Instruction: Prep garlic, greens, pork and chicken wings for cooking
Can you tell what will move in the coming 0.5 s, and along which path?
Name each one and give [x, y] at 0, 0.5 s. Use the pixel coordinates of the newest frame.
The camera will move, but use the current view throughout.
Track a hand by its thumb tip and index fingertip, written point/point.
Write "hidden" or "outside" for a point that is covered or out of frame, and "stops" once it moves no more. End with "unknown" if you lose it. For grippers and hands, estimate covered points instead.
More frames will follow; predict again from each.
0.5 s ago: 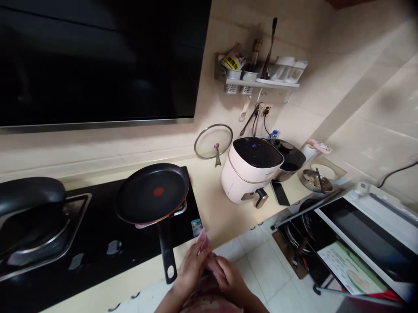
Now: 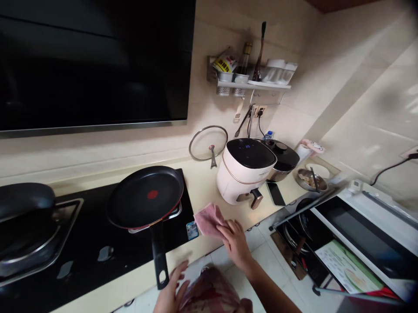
pink cleaning cloth: [210, 221] [223, 223]
left hand: [188, 279]/[188, 264] outside
right hand: [225, 237]/[217, 227] [214, 255]/[211, 241]

